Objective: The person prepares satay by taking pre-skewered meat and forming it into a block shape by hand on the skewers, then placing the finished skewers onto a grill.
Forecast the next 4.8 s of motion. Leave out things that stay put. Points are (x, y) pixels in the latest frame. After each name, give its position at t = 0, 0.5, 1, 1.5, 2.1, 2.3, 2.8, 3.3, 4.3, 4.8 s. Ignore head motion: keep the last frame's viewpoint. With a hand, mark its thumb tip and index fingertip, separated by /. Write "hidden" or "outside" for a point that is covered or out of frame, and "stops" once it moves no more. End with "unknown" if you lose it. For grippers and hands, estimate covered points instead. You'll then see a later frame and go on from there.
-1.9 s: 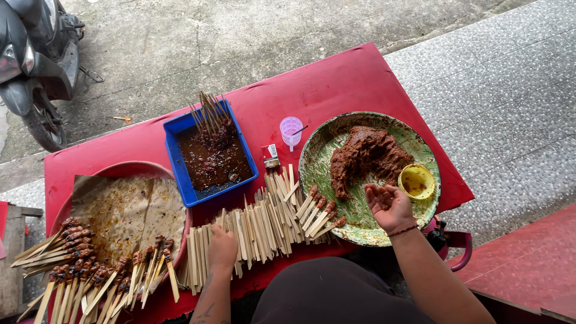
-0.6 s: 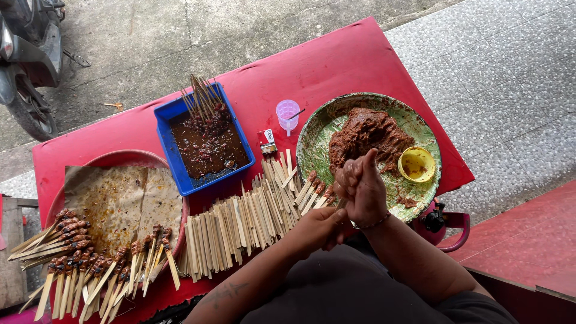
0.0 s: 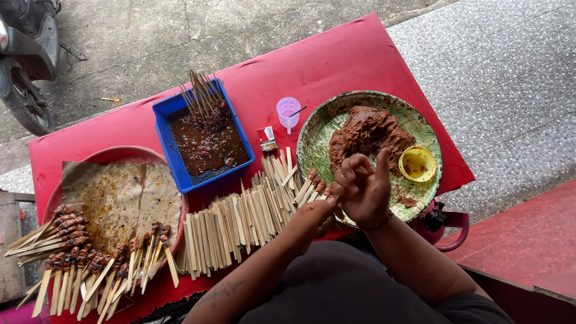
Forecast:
bunch of raw satay skewers: (311, 189) (311, 189) (311, 189) (318, 190) (318, 191) (322, 184) (276, 198) outside outside outside
flat bamboo satay skewer: (338, 193) (346, 194) (303, 179) hidden hidden hidden hidden hidden hidden hidden
left hand: (336, 203)/(339, 219) (338, 207)/(342, 217) (305, 190)/(304, 191) (313, 203)/(301, 205) (320, 205)/(305, 204) (322, 209)/(319, 206) (256, 202)/(275, 203) (223, 322)/(233, 311) outside outside
right hand: (389, 153)/(358, 172) (370, 164)/(367, 179) (415, 191)/(398, 196) (425, 197)/(412, 201) (414, 196)/(402, 201) (395, 189)/(385, 192) (342, 160)/(297, 156) (200, 232)/(165, 266) (172, 310)/outside (233, 271)/(182, 310)

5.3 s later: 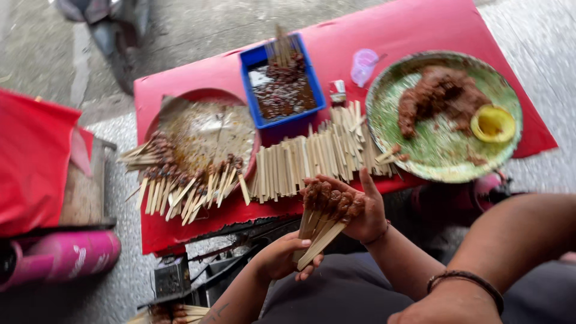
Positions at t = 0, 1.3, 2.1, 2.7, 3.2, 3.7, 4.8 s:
bunch of raw satay skewers: (324, 216) (386, 193) (386, 189) (392, 192) (396, 197) (400, 187) (411, 180)
left hand: (311, 247)/(324, 245) (358, 219)/(367, 229) (357, 215)/(362, 227) (366, 219)/(364, 232) (372, 221)/(372, 236) (376, 213)/(378, 232) (387, 205)/(389, 216)
right hand: (364, 173)/(319, 181) (436, 159)/(387, 158) (436, 157)/(387, 154) (441, 161)/(391, 157) (445, 166)/(394, 164) (446, 159)/(398, 158) (457, 153)/(410, 149)

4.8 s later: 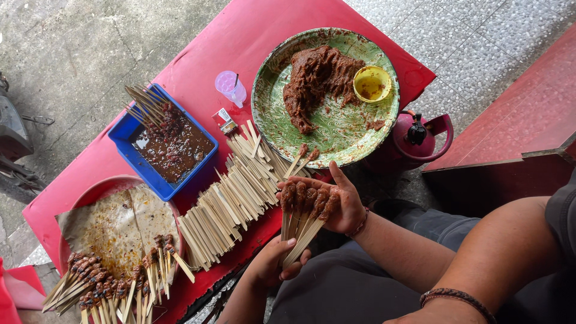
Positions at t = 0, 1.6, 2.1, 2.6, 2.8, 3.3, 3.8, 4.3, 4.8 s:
bunch of raw satay skewers: (303, 214) (287, 154) stops
flat bamboo satay skewer: hidden hidden hidden (225, 201) (224, 186) (308, 135) (324, 134) (325, 129) (271, 145)
left hand: (295, 245)/(307, 248) (276, 168)/(273, 184) unknown
right hand: (332, 168)/(289, 184) (301, 126)/(300, 117) (329, 109)/(328, 115) (341, 107)/(344, 117) (327, 115)/(330, 118) (322, 86)/(316, 109) (345, 82)/(324, 103) (333, 96)/(309, 112) (395, 143)/(389, 147)

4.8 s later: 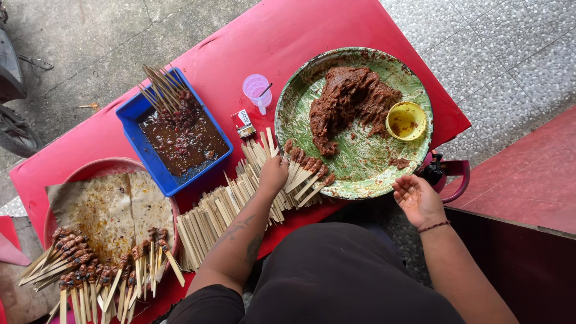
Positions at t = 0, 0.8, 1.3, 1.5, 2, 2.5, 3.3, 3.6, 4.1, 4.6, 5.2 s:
bunch of raw satay skewers: (302, 171) (306, 169) (332, 164) (339, 170) (353, 167) (363, 173) (340, 221) (328, 236) (299, 275) outside outside
left hand: (288, 164)/(286, 168) (303, 185)/(294, 184) (328, 201)/(322, 203) (317, 187)/(322, 196) (345, 200)/(336, 200) (339, 205)/(347, 200) (328, 256)/(338, 262) (324, 266)/(331, 266) (298, 308)/(305, 304) outside outside
right hand: (413, 181)/(405, 183) (395, 181)/(389, 183) (394, 141)/(346, 135) (404, 138)/(349, 129) (406, 144)/(351, 133) (433, 152)/(367, 130) (392, 182)/(328, 184) (378, 197)/(313, 197) (337, 236)/(279, 244) outside outside

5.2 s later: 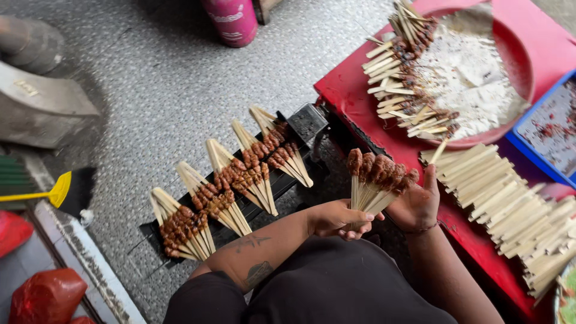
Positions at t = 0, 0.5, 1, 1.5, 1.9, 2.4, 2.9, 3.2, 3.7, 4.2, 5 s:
bunch of raw satay skewers: (376, 182) (491, 243) outside outside stops
flat bamboo satay skewer: hidden hidden hidden hidden (492, 183) (462, 181) outside outside outside outside (534, 312)
left hand: (375, 222)/(372, 222) (459, 263)/(454, 270) (568, 284)/(561, 278) (565, 263)/(547, 261) (526, 207)/(503, 207) (475, 205)/(469, 194) outside outside/(570, 301) outside outside outside/(573, 304)
right hand: (435, 168)/(404, 167) (573, 266)/(515, 227) outside outside outside outside outside outside outside outside outside

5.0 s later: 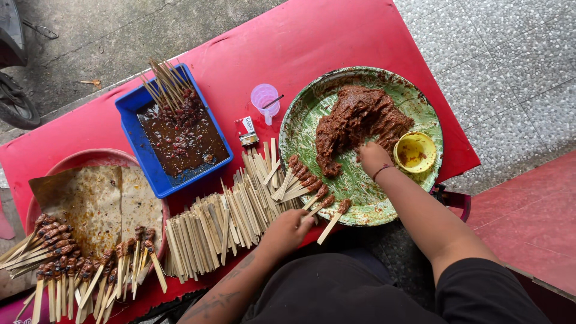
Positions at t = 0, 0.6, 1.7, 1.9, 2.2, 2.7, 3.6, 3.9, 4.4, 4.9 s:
flat bamboo satay skewer: hidden (226, 205) (327, 212) (327, 207) (330, 212) (338, 198) (332, 212) (324, 217) stops
flat bamboo satay skewer: hidden hidden hidden hidden hidden hidden hidden hidden (214, 211) (223, 201)
left hand: (316, 225)/(311, 221) (243, 229)/(233, 221) (326, 227)/(327, 243) (327, 223)/(328, 228) (331, 229)/(333, 244) (333, 213)/(340, 232) (329, 234)/(322, 228) (302, 229)/(303, 226) (237, 226)/(226, 226) (226, 218)/(231, 215)
right hand: (363, 161)/(364, 160) (383, 147)/(374, 164) (345, 165)/(336, 182) (353, 165)/(341, 187) (356, 167)/(347, 193) (368, 164)/(343, 184) (380, 167)/(383, 160) (358, 153)/(360, 147) (376, 149)/(376, 157) (348, 151)/(340, 153)

